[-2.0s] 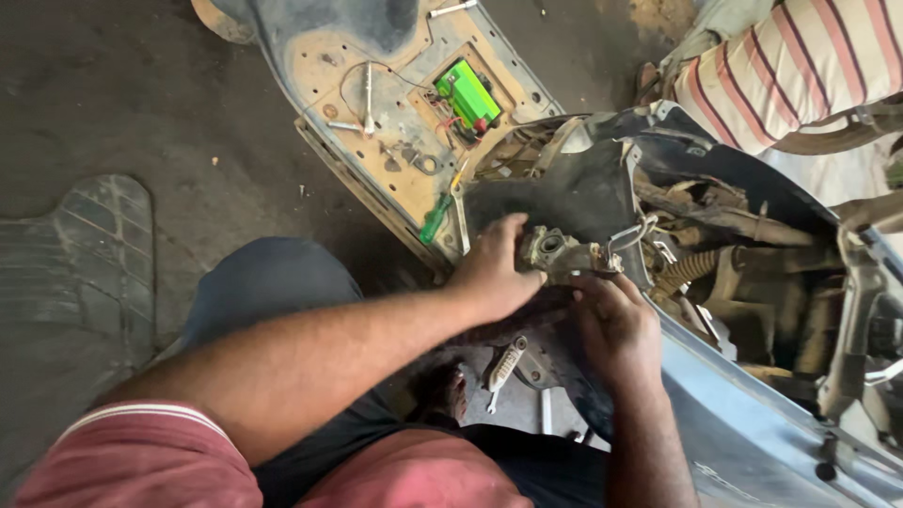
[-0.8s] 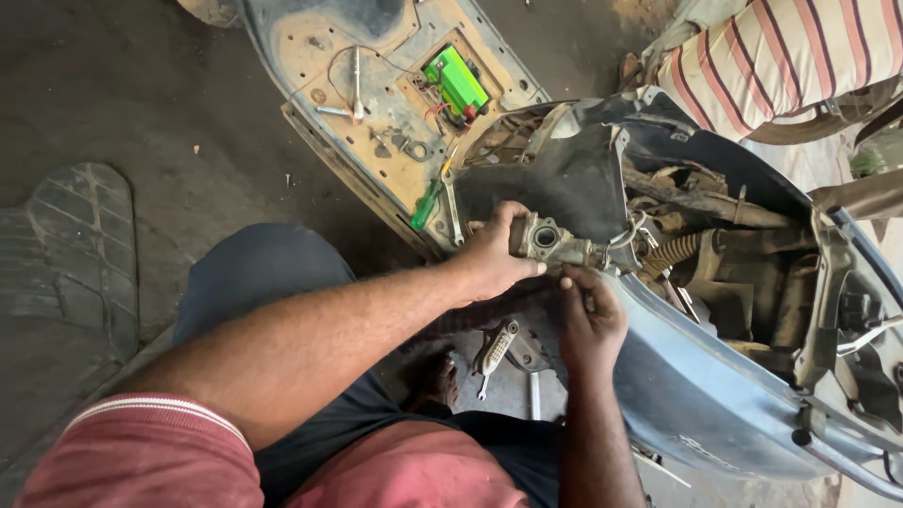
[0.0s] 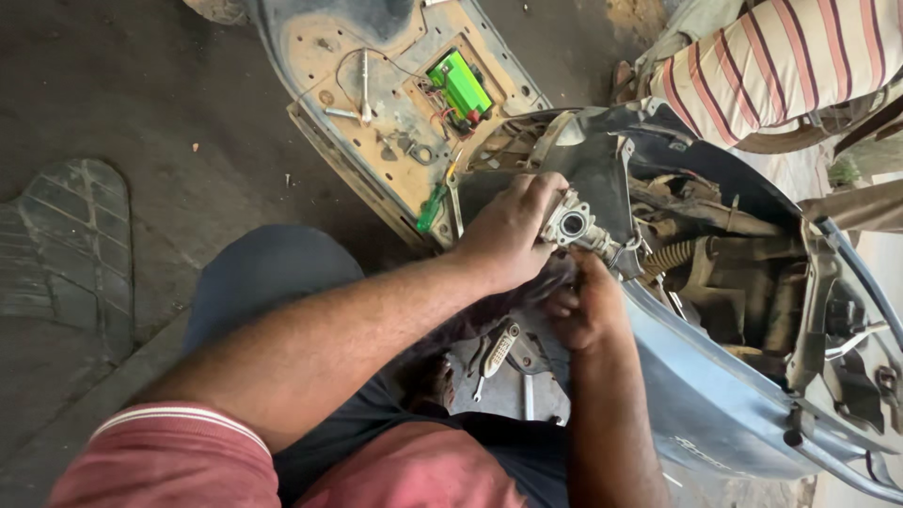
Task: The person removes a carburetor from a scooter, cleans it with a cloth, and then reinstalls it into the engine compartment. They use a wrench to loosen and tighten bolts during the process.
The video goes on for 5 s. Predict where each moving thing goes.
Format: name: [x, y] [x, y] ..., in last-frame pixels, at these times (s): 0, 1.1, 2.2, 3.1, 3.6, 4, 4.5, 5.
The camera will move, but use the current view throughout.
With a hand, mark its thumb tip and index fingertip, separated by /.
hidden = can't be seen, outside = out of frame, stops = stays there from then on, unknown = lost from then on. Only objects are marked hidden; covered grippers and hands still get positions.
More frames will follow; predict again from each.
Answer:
metal carburetor: [574, 226] [574, 225] [543, 228] stops
dark checked cloth: [511, 301] [511, 290] [500, 328] [489, 321] [497, 342] [503, 338] [503, 323] [476, 242]
small metal plunger fitting: hidden hidden [521, 372] [514, 358] [530, 352] [528, 347] [527, 332] [567, 333]
left hand: [550, 244]/[560, 181] [553, 244]/[554, 176] [530, 227]/[524, 262] [508, 335]/[498, 325] [509, 371]/[505, 349] [520, 359]/[526, 341] [517, 340]/[523, 325] [540, 175]/[548, 178]
right hand: [575, 251]/[567, 260] [577, 270]/[578, 266] [511, 351]/[514, 343] [528, 354]/[527, 325] [525, 350]/[537, 340] [515, 345]/[528, 334] [507, 339]/[519, 329] [559, 343]/[568, 338]

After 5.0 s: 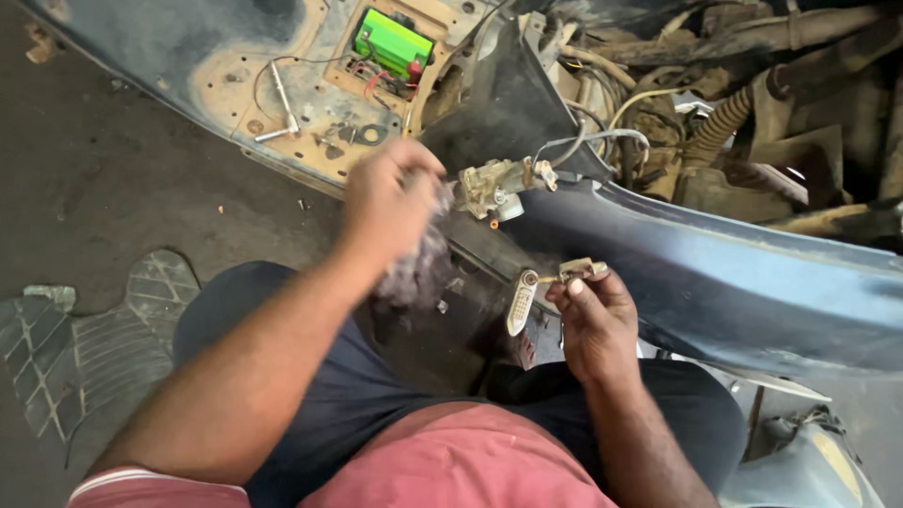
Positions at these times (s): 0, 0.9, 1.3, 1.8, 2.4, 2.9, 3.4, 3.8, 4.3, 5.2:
metal carburetor: [494, 188] [526, 196] [519, 176] [511, 180] [514, 176] [517, 171] [515, 172] [517, 170] [523, 169] [534, 157]
dark checked cloth: [419, 261] [449, 274] [406, 234] [401, 242] [396, 250] [393, 246] [389, 248] [391, 248] [395, 246] [444, 255]
small metal plunger fitting: [576, 271] [609, 212] [594, 199] [555, 193] [544, 180] [543, 174] [539, 171] [541, 169] [548, 167] [566, 160]
left hand: [426, 172]/[436, 167] [526, 237]/[507, 174] [514, 217]/[480, 137] [511, 218]/[483, 143] [509, 216]/[475, 142] [511, 214]/[473, 138] [510, 217]/[472, 143] [511, 214]/[472, 141] [512, 214]/[476, 135] [493, 199]/[491, 121]
right hand: [575, 285]/[581, 275] [607, 229]/[615, 214] [585, 208]/[593, 198] [550, 196]/[556, 187] [560, 185]/[566, 169] [559, 176]/[567, 169] [556, 171]/[561, 165] [556, 170]/[563, 164] [561, 173]/[564, 163] [561, 178]/[563, 168]

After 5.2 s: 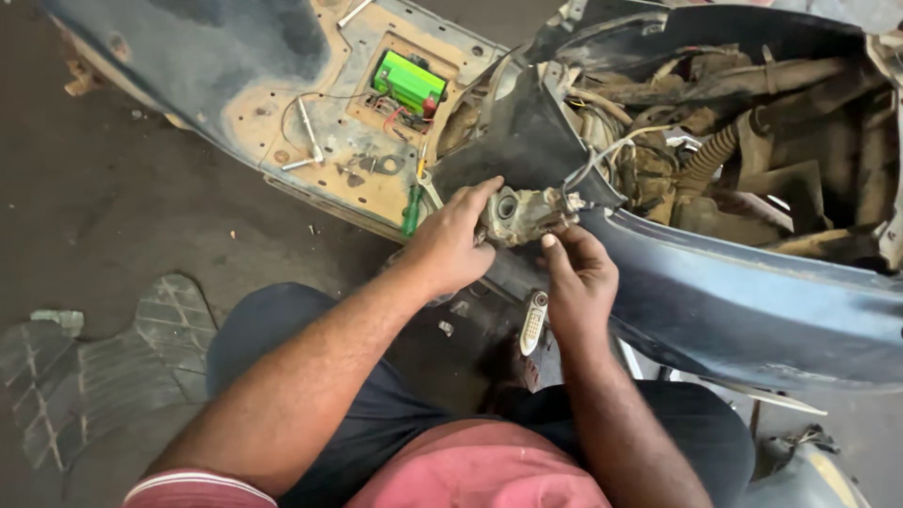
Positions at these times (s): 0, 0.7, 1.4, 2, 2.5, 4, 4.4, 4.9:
dark checked cloth: [430, 292] [447, 296] [398, 268] [403, 273] [410, 273] [416, 276] [417, 280] [413, 287]
small metal plunger fitting: [556, 224] [556, 227] [563, 217] [563, 209] stops
left hand: [485, 248]/[496, 177] [522, 258]/[506, 190] [531, 256]/[502, 190] [532, 251]/[498, 192] [534, 247]/[496, 192] [533, 246]/[492, 194] stops
right hand: [549, 240]/[552, 230] [554, 238]/[556, 229] [561, 226]/[564, 225] [556, 215]/[562, 221] [563, 213]/[563, 212] [566, 209]/[562, 212] [564, 211]/[561, 212] [555, 207]/[560, 218]

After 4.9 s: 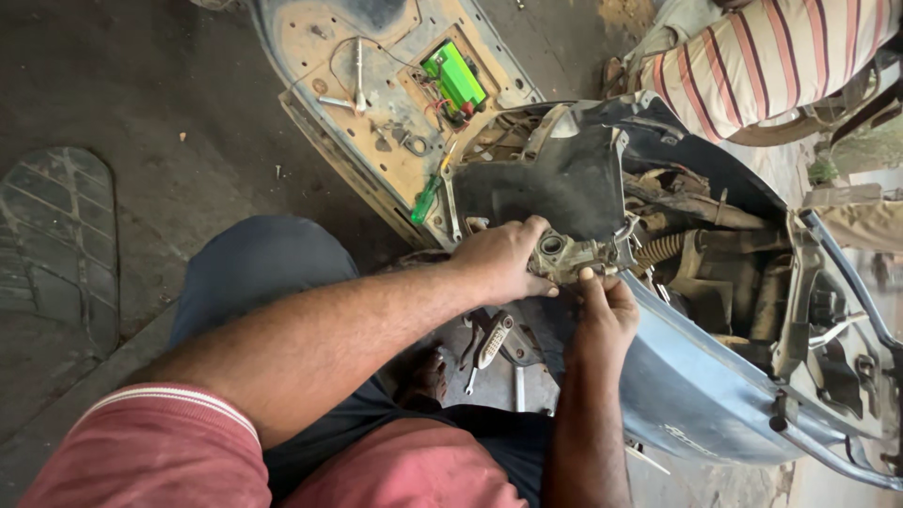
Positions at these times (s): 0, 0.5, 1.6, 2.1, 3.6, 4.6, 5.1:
dark checked cloth: [422, 260] [415, 260] [423, 260] [420, 259] [412, 237] [419, 235] [419, 236]

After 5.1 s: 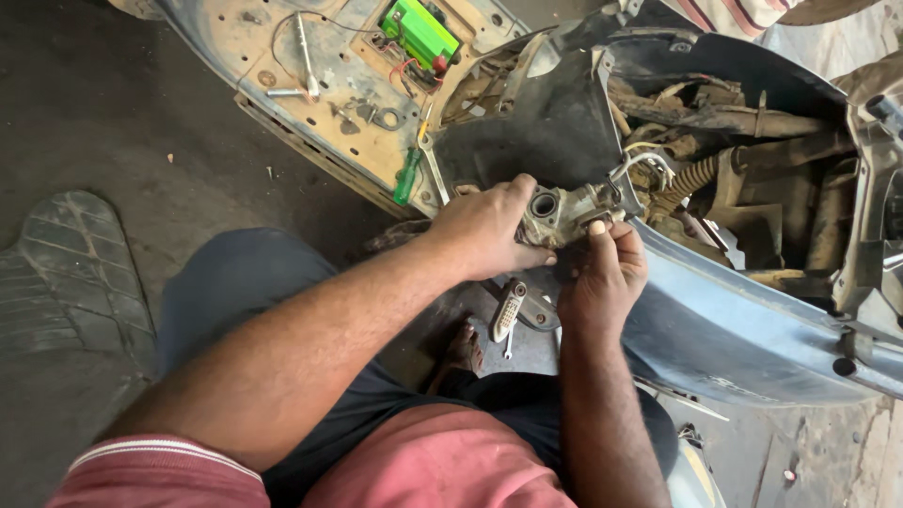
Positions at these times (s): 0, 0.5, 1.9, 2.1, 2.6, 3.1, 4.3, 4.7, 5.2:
metal carburetor: [563, 213] [561, 213] [560, 194] [560, 198] [570, 193] [577, 199] [578, 207] [574, 240] [565, 240]
dark checked cloth: [399, 234] [399, 233] [445, 252] [439, 247] [455, 232] [430, 185] [495, 240] [497, 264] [496, 262]
small metal plunger fitting: [602, 220] [599, 220] [598, 205] [597, 211] [595, 208] [602, 218] [593, 227] [588, 255] [580, 255]
large open-end wrench: [436, 174] [436, 174] [501, 253] [556, 291] [616, 267] [610, 280] [641, 298] [628, 313] [630, 317]
left hand: [545, 263]/[519, 186] [546, 265]/[520, 183] [543, 243]/[531, 170] [536, 245]/[530, 165] [556, 239]/[552, 147] [556, 242]/[560, 156] [556, 241]/[586, 170] [546, 276]/[589, 220] [538, 277]/[574, 229]
right hand: [599, 223]/[599, 231] [596, 225]/[597, 238] [486, 280]/[486, 270] [555, 318]/[551, 302] [602, 287]/[603, 262] [590, 287]/[580, 263] [584, 296]/[567, 292] [582, 302]/[559, 294] [580, 315]/[561, 298]

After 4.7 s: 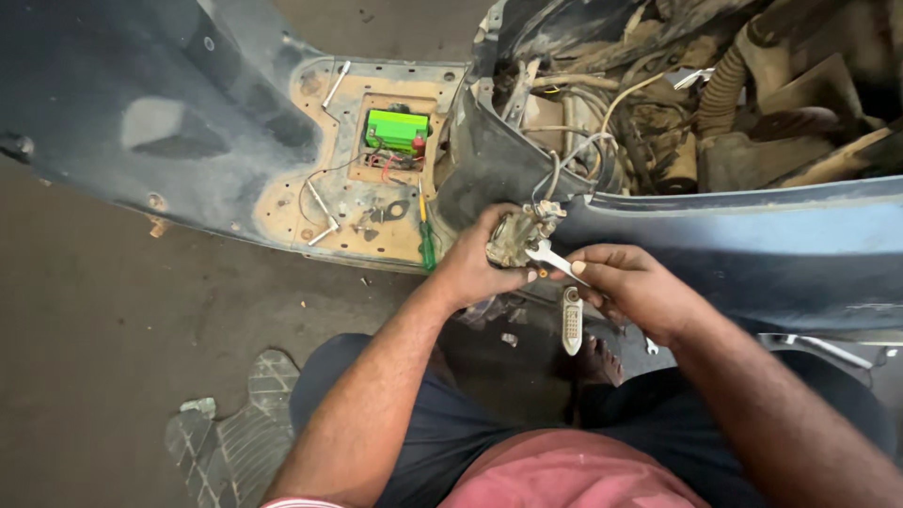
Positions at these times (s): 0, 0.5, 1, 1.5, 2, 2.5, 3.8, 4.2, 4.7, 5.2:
metal carburetor: [521, 234] [520, 239] [520, 241] [527, 243] [519, 247] [528, 240] [507, 212] [500, 208] [475, 212] [471, 210]
dark checked cloth: [487, 309] [487, 308] [487, 308] [495, 308] [484, 312] [494, 309] [493, 327] [508, 324] [447, 313] [451, 307]
large open-end wrench: [562, 265] [567, 266] [563, 263] [561, 267] [550, 274] [551, 265] [351, 278] stops
left hand: [531, 278]/[517, 210] [527, 284]/[521, 222] [533, 288]/[524, 225] [534, 284]/[511, 222] [527, 286]/[509, 225] [535, 281]/[504, 220] [529, 260]/[481, 210] [522, 253]/[479, 204] [488, 247]/[489, 215] [459, 222]/[488, 206]
right hand: [574, 267]/[554, 279] [581, 278]/[559, 279] [577, 277]/[551, 279] [570, 279]/[551, 279] [559, 286]/[541, 290] [567, 276]/[552, 285] [516, 278]/[514, 250] [521, 270]/[508, 264] [543, 192]/[545, 163] [514, 174]/[515, 132]

